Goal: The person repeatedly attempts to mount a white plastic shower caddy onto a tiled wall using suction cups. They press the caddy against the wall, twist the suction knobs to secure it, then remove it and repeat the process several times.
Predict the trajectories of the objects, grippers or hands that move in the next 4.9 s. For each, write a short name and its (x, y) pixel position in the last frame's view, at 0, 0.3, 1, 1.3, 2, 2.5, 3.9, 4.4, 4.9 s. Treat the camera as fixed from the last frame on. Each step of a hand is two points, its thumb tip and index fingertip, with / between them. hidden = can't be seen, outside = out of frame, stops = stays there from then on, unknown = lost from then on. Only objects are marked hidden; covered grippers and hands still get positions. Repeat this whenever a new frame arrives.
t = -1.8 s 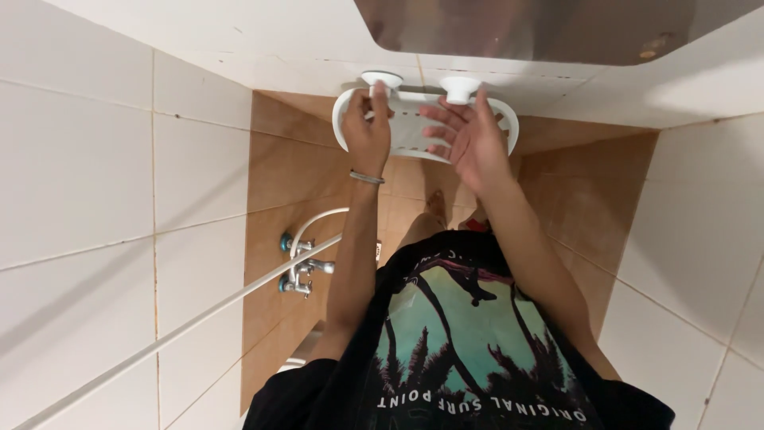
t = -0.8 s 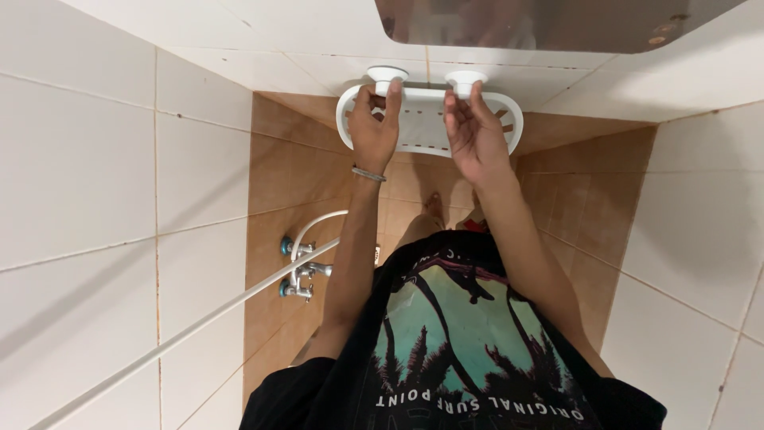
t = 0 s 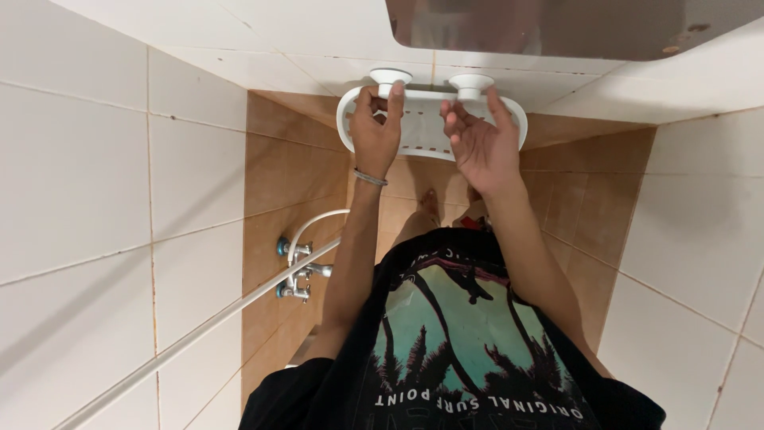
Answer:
small white twist knob: (469, 94) (468, 95) (467, 100) (467, 100) (466, 102) (464, 102) (465, 104) (468, 107) (468, 110)
left hand: (399, 87)/(394, 100) (402, 89)/(394, 96) (402, 92)/(393, 101) (400, 94)/(391, 103) (396, 92)/(395, 107) (393, 91)/(395, 107) (393, 93)/(385, 103) (370, 96)/(394, 116) (389, 97)/(389, 105)

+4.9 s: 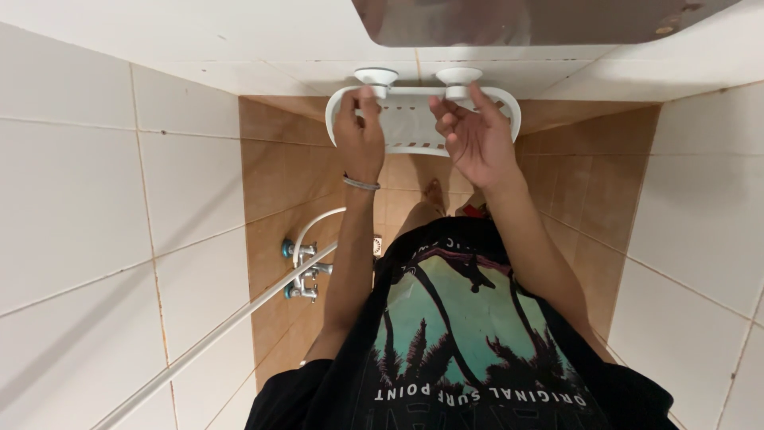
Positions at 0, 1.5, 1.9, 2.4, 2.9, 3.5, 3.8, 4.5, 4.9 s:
white plastic shower caddy: (424, 121) (418, 128) (420, 121) (397, 122) (401, 125) (402, 126) (400, 126) (403, 140) (407, 152)
white round suction hook bracket: (376, 75) (370, 82) (373, 74) (372, 69) (368, 74) (370, 73) (367, 72) (360, 102) (371, 126)
white round suction hook bracket: (458, 75) (452, 84) (454, 78) (447, 93) (446, 95) (445, 93) (444, 95) (437, 115) (448, 141)
small white twist knob: (376, 91) (369, 95) (373, 87) (370, 83) (366, 88) (366, 87) (362, 86) (359, 118) (356, 150)
small white twist knob: (457, 92) (450, 97) (455, 92) (448, 105) (448, 108) (450, 106) (450, 107) (443, 126) (452, 157)
left hand: (373, 87)/(375, 94) (381, 100)/(350, 82) (399, 78)/(352, 67) (390, 78)/(358, 77) (373, 84)/(356, 86) (380, 90)/(357, 88) (373, 86)/(357, 85) (353, 122)/(363, 117) (346, 130)/(365, 129)
right hand: (481, 84)/(444, 98) (476, 103)/(481, 93) (428, 94)/(465, 72) (424, 108)/(457, 88) (426, 112)/(456, 85) (427, 109)/(454, 88) (427, 110)/(451, 90) (423, 127)/(444, 108) (431, 158)/(450, 145)

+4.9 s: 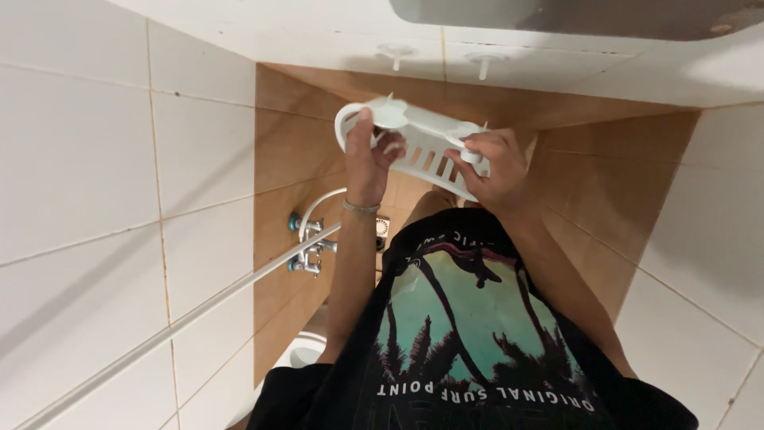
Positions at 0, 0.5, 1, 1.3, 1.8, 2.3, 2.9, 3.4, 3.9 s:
white plastic shower caddy: (424, 146) (435, 139) (433, 192) (435, 239) (435, 238) (436, 239) (438, 244) (432, 246) (428, 249)
white round suction hook bracket: (389, 116) (395, 133) (400, 144) (393, 194) (383, 180) (386, 200) (419, 213) (444, 223) (452, 236)
white round suction hook bracket: (468, 139) (477, 158) (483, 157) (470, 178) (468, 179) (469, 182) (473, 194) (458, 181) (468, 207)
small white twist knob: (371, 139) (366, 154) (360, 166) (367, 176) (356, 192) (345, 208) hidden hidden hidden
small white twist knob: (470, 155) (482, 162) (493, 169) (483, 186) (481, 187) (481, 191) (488, 203) (473, 203) hidden
left hand: (364, 117)/(383, 118) (353, 129)/(369, 146) (398, 171)/(380, 134) (391, 190)/(383, 190) (377, 157)/(370, 164) (366, 203)/(351, 197) (401, 266)/(399, 224) (409, 231)/(409, 219) (411, 234)/(411, 221)
right hand: (448, 155)/(469, 144) (463, 168)/(482, 171) (470, 171)/(496, 147) (465, 195)/(477, 164) (462, 198)/(475, 169) (463, 201)/(478, 173) (471, 214)/(484, 184) (469, 187)/(480, 177) (462, 214)/(462, 199)

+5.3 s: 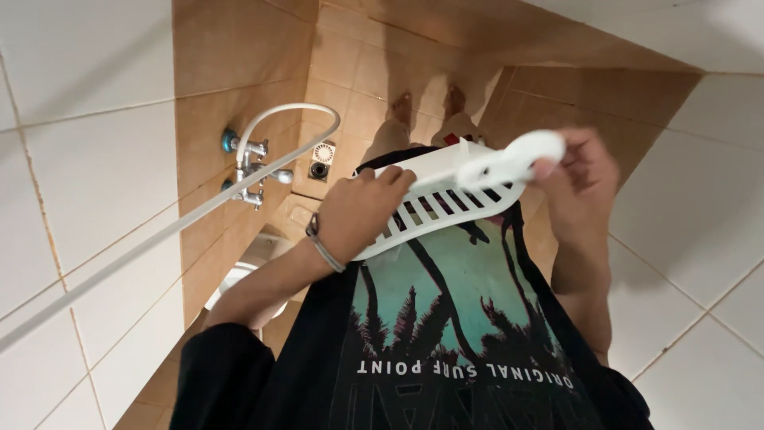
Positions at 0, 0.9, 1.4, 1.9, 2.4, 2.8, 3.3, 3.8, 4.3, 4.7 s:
white plastic shower caddy: (430, 201) (411, 190) (420, 187) (417, 187) (414, 182) (417, 177) (414, 174) (417, 174) (407, 177) (401, 180)
white round suction hook bracket: (523, 155) (441, 161) (446, 165) (443, 166) (439, 161) (442, 157) (439, 154) (442, 154) (435, 154) (427, 158)
left hand: (393, 197)/(399, 183) (381, 181)/(378, 170) (389, 177)/(387, 166) (391, 176)/(387, 166) (385, 175)/(382, 162) (388, 169)/(392, 147) (384, 163)/(383, 151) (390, 162)/(390, 146) (381, 164)/(376, 153) (371, 173)/(366, 161)
right hand: (530, 160)/(535, 146) outside outside unknown

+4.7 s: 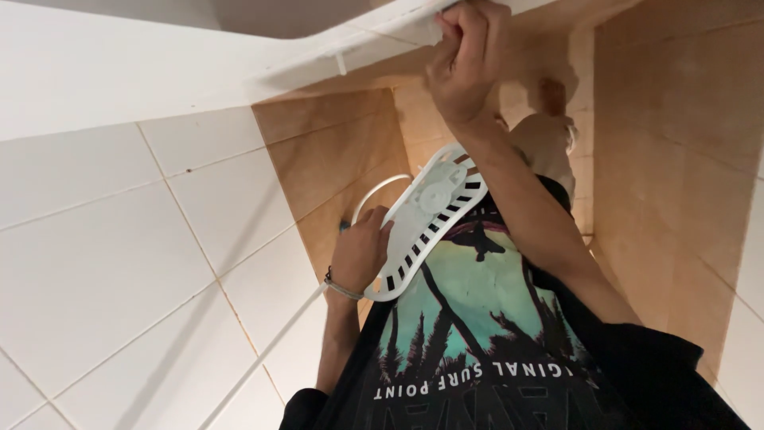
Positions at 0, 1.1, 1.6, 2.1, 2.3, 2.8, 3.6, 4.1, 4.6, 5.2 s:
white plastic shower caddy: (421, 222) (432, 222) (441, 167) (442, 156) (432, 120) (408, 67) (414, 219) (428, 225) (436, 230) (427, 231)
white round suction hook bracket: hidden hidden hidden (454, 141) (449, 121) (454, 60) hidden hidden hidden hidden
white round suction hook bracket: (438, 195) (451, 193) (462, 142) (532, 112) (529, 67) (512, 18) (491, 110) (492, 29) (482, 8) outside
left hand: (391, 225)/(385, 218) (399, 225)/(395, 215) (407, 165)/(401, 154) (406, 146)/(402, 136) (377, 113)/(362, 99) (314, 76)/(310, 70) (339, 195)/(332, 203) (353, 202)/(343, 209) (358, 208)/(349, 214) (350, 215)/(341, 220)
right hand: (454, 18)/(450, 14) (516, 56)/(523, 47) (461, 161)/(458, 125) (506, 128)/(495, 113) (512, 84)/(502, 69) (492, 42)/(485, 28) (469, 121)/(467, 98) (473, 62)/(470, 21) (456, 29)/(490, 24) (490, 172)/(503, 164)

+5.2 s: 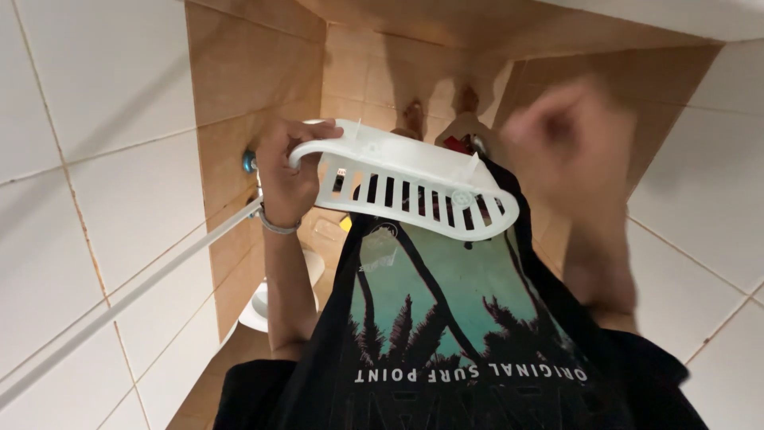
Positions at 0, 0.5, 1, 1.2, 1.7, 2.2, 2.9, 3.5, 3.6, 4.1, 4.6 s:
white plastic shower caddy: (406, 180) (406, 185) (405, 172) (406, 171) (411, 173) (413, 172) (409, 173) (407, 173) (407, 174) (414, 164) (428, 170)
white round suction hook bracket: hidden (427, 178) (429, 168) (423, 164) (429, 172) outside outside outside hidden hidden hidden
left hand: (318, 142)/(311, 142) (324, 146)/(325, 137) (323, 144)/(322, 135) (332, 144)/(330, 136) (328, 145)/(322, 138) (332, 150)/(325, 142) (327, 159)/(319, 152) (323, 167)/(315, 156) (323, 166)/(316, 157) (335, 151)/(327, 140) (348, 142)/(340, 132)
right hand: (512, 130)/(523, 126) (454, 206)/(446, 196) (457, 207)/(460, 198) (427, 180)/(440, 160) (442, 188)/(439, 160) (487, 20)/(495, 2) outside outside outside (464, 127)/(446, 120) (431, 185)/(422, 170)

